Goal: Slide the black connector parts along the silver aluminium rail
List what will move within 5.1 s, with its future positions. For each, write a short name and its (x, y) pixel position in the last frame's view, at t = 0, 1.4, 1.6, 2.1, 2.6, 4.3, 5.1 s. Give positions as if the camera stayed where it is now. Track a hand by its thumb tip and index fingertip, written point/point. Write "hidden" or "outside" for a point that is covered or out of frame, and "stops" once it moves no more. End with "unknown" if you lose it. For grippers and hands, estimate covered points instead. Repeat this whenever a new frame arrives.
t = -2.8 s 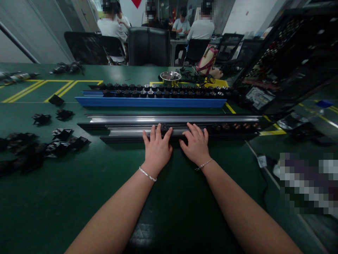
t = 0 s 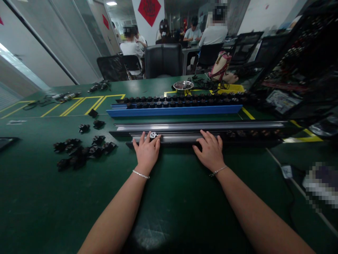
black connector part: (153, 135) (144, 136) (142, 136) (137, 136) (135, 137) (109, 143) hidden
left hand: (159, 141)/(160, 135) (148, 139)/(150, 135) (147, 139)/(148, 135) (141, 139)/(143, 134) (138, 138)/(141, 134) (120, 143)/(115, 141) (164, 148)/(162, 136)

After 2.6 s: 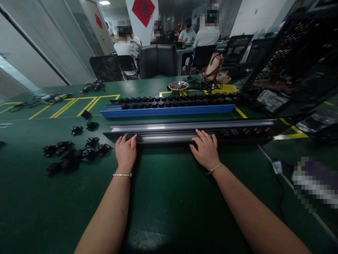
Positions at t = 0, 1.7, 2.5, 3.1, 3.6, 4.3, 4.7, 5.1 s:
black connector part: (129, 138) (103, 145) hidden hidden hidden hidden hidden hidden
black connector part: (224, 134) (224, 134) (224, 134) (218, 135) (216, 135) (214, 136) (210, 136) (207, 136)
left hand: (133, 139)/(136, 135) (115, 144)/(110, 143) (160, 148)/(157, 137) (157, 149)/(157, 137) stops
right hand: (191, 145)/(192, 142) (191, 145)/(191, 142) (204, 139)/(203, 134) (215, 138)/(217, 129) (214, 139)/(217, 128) (213, 139)/(218, 131) (211, 139)/(214, 132) (210, 140)/(212, 132)

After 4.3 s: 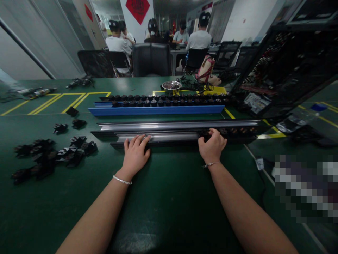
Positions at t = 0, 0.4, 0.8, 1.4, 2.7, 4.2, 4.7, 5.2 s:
black connector part: (205, 135) (201, 135) (199, 135) (193, 135) (185, 135) (178, 135) (176, 136) (174, 135)
left hand: (148, 148)/(150, 137) (148, 148)/(150, 136) (148, 149)/(150, 136) (149, 149)/(150, 136) (150, 150)/(151, 136) (152, 151)/(154, 138) (154, 151)/(155, 137) (156, 153)/(159, 138)
right hand: (204, 138)/(209, 130) (202, 138)/(205, 131) (201, 139)/(203, 131) (197, 139)/(196, 134) (192, 142)/(188, 136) (185, 146)/(181, 135) (184, 147)/(180, 135) (182, 149)/(177, 135)

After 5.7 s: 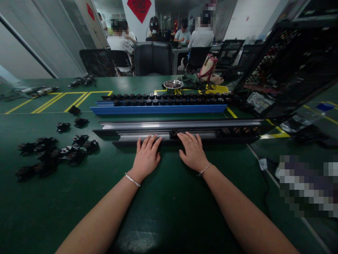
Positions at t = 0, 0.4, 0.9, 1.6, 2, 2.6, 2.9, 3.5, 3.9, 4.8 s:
black connector part: (174, 135) (173, 135) (174, 135) (170, 135) (166, 135) (163, 135) (160, 134) (155, 135) (153, 134) (146, 135)
left hand: (158, 153)/(162, 138) (158, 153)/(164, 139) (159, 154)/(167, 141) (159, 154)/(168, 141) (175, 152)/(174, 136) (175, 146)/(169, 133) (172, 146)/(166, 132) (167, 144)/(160, 132) (165, 143)/(159, 132) (158, 140)/(151, 132)

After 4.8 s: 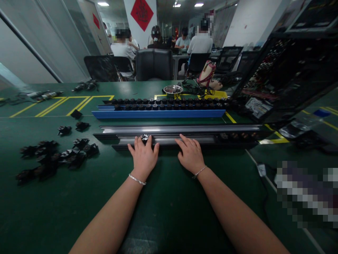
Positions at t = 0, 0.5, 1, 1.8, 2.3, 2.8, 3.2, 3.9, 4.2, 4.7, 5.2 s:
black connector part: (145, 139) (143, 139) (135, 139) (128, 139) (122, 140) (116, 139) (104, 140) (84, 147) hidden hidden hidden
left hand: (157, 145)/(150, 136) (150, 143)/(149, 137) (142, 141)/(141, 137) (135, 140)/(135, 137) (128, 139)/(127, 136) (122, 139)/(121, 136) (110, 140)/(109, 136) (95, 146)/(95, 146) (110, 141)/(106, 135) (150, 151)/(150, 141) (149, 150)/(150, 142)
right hand: (181, 151)/(175, 140) (181, 151)/(176, 141) (181, 151)/(176, 141) (181, 151)/(176, 143) (181, 151)/(176, 143) (181, 151)/(176, 144) (181, 151)/(176, 143) (183, 146)/(180, 139) (214, 135)/(222, 130) (220, 139)/(225, 135) (215, 139)/(222, 134)

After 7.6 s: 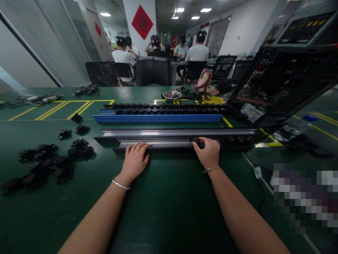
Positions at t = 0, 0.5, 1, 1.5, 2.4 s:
black connector part: (199, 143) (195, 142) (188, 142) (186, 142) (182, 143)
right hand: (195, 142)/(198, 140) (192, 143)/(194, 140) (190, 145)/(191, 140) (189, 145)/(188, 140) (187, 149)/(184, 145)

